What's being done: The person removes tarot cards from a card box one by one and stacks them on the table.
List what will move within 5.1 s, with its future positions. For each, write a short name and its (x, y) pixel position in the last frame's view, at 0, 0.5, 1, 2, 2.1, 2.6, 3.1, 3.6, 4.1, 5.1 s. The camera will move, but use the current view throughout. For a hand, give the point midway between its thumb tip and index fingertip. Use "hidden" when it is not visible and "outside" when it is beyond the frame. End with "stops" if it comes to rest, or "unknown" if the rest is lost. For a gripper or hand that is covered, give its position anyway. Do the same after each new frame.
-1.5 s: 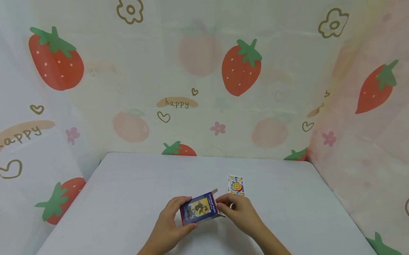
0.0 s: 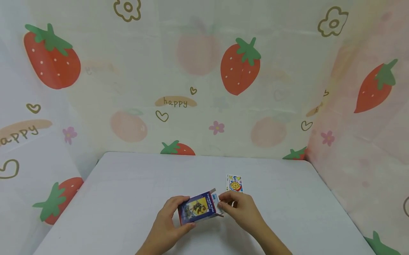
light blue tarot card with knight: (217, 202) (217, 201) (218, 200) (221, 197) (221, 196) (224, 194) (225, 193) (228, 192) (232, 190) (242, 179)
right hand: (215, 197) (216, 196) (220, 192) (227, 188) (227, 187) (231, 184) (233, 183) (237, 181) (242, 178) (246, 166)

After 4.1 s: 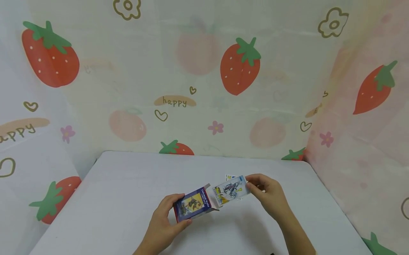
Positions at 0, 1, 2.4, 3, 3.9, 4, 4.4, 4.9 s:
light blue tarot card with knight: (231, 191) (241, 180) (234, 181) (234, 183) stops
right hand: (241, 179) (245, 166) (233, 165) (232, 168) (231, 170) stops

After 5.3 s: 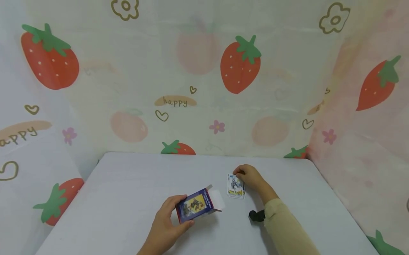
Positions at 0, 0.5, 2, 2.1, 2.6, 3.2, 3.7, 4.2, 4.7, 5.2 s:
right hand: (231, 171) (232, 169) (235, 174) (235, 174) (234, 180) (227, 186) (220, 192) (216, 196) (215, 198) (212, 200)

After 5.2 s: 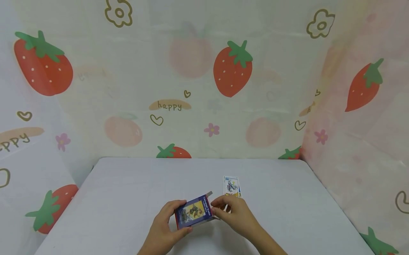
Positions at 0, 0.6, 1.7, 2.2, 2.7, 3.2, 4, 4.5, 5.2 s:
tarot card with red figure and yellow coins: hidden hidden hidden (212, 206) (213, 205) (214, 202) (216, 199) (219, 198) (221, 196)
right hand: (208, 202) (209, 203) (209, 202) (211, 200) (212, 198) (216, 195) (221, 190) (225, 187) (231, 183)

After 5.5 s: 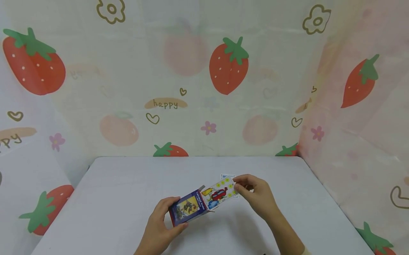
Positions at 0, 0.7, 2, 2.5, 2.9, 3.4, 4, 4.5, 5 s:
tarot card with red figure and yellow coins: (220, 193) (225, 190) (231, 176) (231, 175) (231, 176) (231, 180) (230, 183) stops
right hand: (230, 180) (235, 177) (235, 162) (233, 160) (231, 160) (230, 163) (227, 167) stops

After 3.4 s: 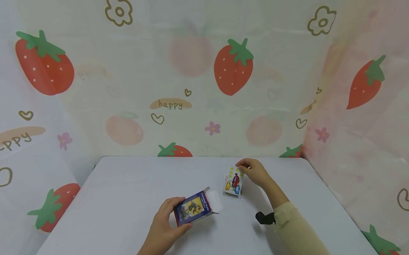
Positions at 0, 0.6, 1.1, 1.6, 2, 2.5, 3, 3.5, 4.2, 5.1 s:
right hand: (233, 164) (231, 167) (229, 167) stops

